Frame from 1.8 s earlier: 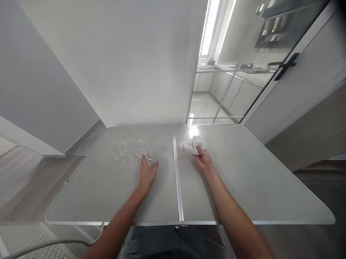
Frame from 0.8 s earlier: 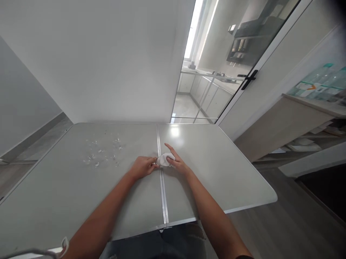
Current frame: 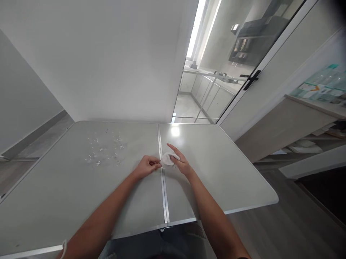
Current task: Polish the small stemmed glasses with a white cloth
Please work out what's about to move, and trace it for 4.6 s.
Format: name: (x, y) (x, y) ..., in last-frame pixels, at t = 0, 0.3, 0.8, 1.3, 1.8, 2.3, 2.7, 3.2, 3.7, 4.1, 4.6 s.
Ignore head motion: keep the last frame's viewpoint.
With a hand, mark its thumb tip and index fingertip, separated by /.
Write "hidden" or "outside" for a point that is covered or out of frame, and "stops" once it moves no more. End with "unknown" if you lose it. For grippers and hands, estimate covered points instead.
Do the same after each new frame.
white cloth: (168, 159) (168, 160) (168, 158) (169, 154) (171, 154) (183, 143) (171, 151) (164, 154) (167, 153) (162, 157) (171, 154)
small stemmed glass: (163, 160) (163, 161) (162, 160) (162, 155) (165, 159) (164, 151) (164, 151) (162, 155) (164, 155) (161, 154) (165, 159)
left hand: (161, 164)/(160, 167) (161, 164)/(159, 166) (160, 164)/(160, 160) (158, 160)/(159, 155) (161, 163)/(162, 159) (159, 156)/(161, 157) (159, 156)/(160, 159) (156, 158)/(157, 158) (159, 159)/(158, 158) (158, 158)/(156, 158) (160, 164)/(156, 165)
right hand: (171, 156)/(168, 145) (171, 159)/(165, 152) (171, 155)/(166, 147) (173, 153)/(169, 147) (175, 150)/(170, 146) (190, 144)/(186, 139) (175, 147)/(170, 145) (161, 164)/(156, 159) (174, 147)/(169, 147) (164, 161)/(157, 153) (172, 147)/(168, 148)

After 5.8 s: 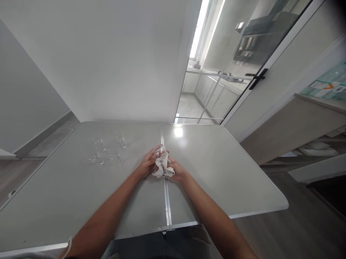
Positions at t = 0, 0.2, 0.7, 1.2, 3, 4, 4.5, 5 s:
left hand: (157, 156)/(162, 146) (157, 156)/(160, 146) (158, 159)/(159, 149) (156, 159)/(161, 151) (156, 160)/(159, 148) (157, 158)/(159, 149) (156, 163)/(162, 151) (157, 156)/(150, 144)
right hand: (162, 163)/(162, 162) (160, 163)/(161, 162) (159, 162)/(160, 161) (160, 165)/(160, 168) (159, 165)/(159, 166) (160, 163)/(160, 163) (161, 166)/(161, 167) (168, 150)/(164, 151)

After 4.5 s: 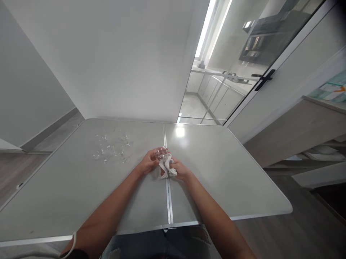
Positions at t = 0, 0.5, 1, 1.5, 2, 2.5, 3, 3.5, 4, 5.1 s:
white cloth: (167, 166) (165, 159) (169, 159) (169, 156) (167, 154) (166, 156) (167, 156) (165, 168) (168, 163) (187, 154)
small stemmed glass: (162, 154) (158, 150) (157, 158) (154, 158) (152, 157) (150, 155) (148, 152) (153, 149) (168, 154) (192, 143)
left hand: (159, 161)/(165, 150) (161, 155)/(154, 143) (165, 159)/(165, 156) (165, 158)/(164, 156) (163, 155)/(161, 154) (162, 153)/(159, 153) (161, 152)/(159, 152) (161, 152)/(161, 151) (167, 157)/(168, 153) (161, 153)/(163, 153)
right hand: (164, 165)/(164, 166) (171, 149)/(166, 150) (172, 149)/(167, 149) (170, 151)/(169, 147) (169, 153)/(166, 147) (168, 153)/(165, 149) (171, 154)/(168, 152) (163, 159)/(162, 157) (169, 156)/(167, 155) (190, 147)/(190, 148)

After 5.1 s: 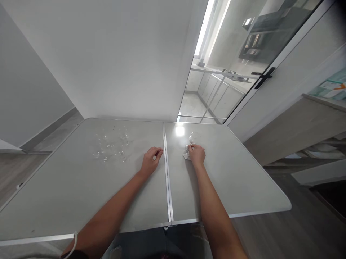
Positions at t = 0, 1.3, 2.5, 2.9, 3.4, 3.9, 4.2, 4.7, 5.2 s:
white cloth: (187, 153) (188, 151) (185, 143) (168, 154) (170, 153) (170, 161) (174, 151) (173, 153) (174, 159)
small stemmed glass: (123, 153) (134, 145) (156, 151) (157, 154) (159, 154) (162, 158) (165, 153) (165, 154) (166, 160)
left hand: (161, 152)/(163, 152) (143, 145)/(130, 136) (162, 155)/(163, 145) (159, 155)/(166, 149) (163, 156)/(165, 148) (165, 166)/(163, 152) (164, 158)/(163, 150) (163, 158)/(165, 153) (163, 159)/(160, 164)
right hand: (190, 146)/(190, 147) (190, 145)/(191, 144) (183, 149)/(184, 151) (166, 160)/(167, 148) (170, 154)/(173, 149) (172, 164)/(173, 157) (175, 151)/(179, 151) (175, 153)/(179, 154) (177, 160)/(181, 159)

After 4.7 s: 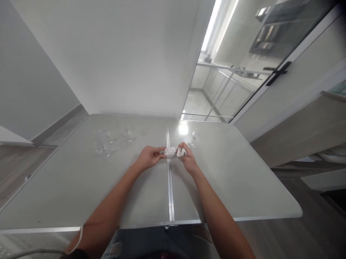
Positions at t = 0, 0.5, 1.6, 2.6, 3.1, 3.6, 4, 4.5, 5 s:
white cloth: (176, 152) (177, 158) (186, 146) (184, 147) (173, 150) (176, 149) (167, 156) (178, 157) (170, 155)
small stemmed glass: (168, 153) (168, 158) (170, 149) (174, 151) (170, 152) (167, 148) (167, 153) (173, 158) (168, 147)
left hand: (165, 156)/(167, 151) (165, 157)/(162, 163) (162, 150)/(166, 152) (169, 151)/(164, 156) (166, 157)/(163, 159) (163, 149)/(160, 153) (161, 156)/(162, 155) (169, 162)/(165, 164) (168, 151)/(166, 156)
right hand: (178, 152)/(182, 153) (179, 159)/(184, 159) (188, 146)/(190, 146) (189, 147)/(181, 140) (171, 155)/(167, 146) (177, 149)/(173, 142) (168, 157)/(162, 146) (175, 148)/(171, 154) (176, 145)/(166, 144)

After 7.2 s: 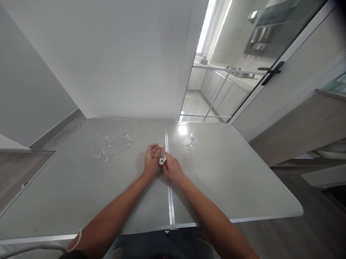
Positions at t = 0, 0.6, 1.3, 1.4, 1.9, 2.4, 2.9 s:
left hand: (160, 150)/(159, 146) (158, 149)/(160, 146) (160, 153)/(152, 143) (162, 154)/(154, 144) (160, 153)/(151, 143) (162, 156)/(153, 145) (165, 159)/(156, 147)
right hand: (160, 161)/(161, 161) (161, 160)/(162, 162) (166, 154)/(166, 150) (168, 153)/(169, 152) (167, 155)/(168, 158) (169, 153)/(169, 155) (169, 153)/(169, 155)

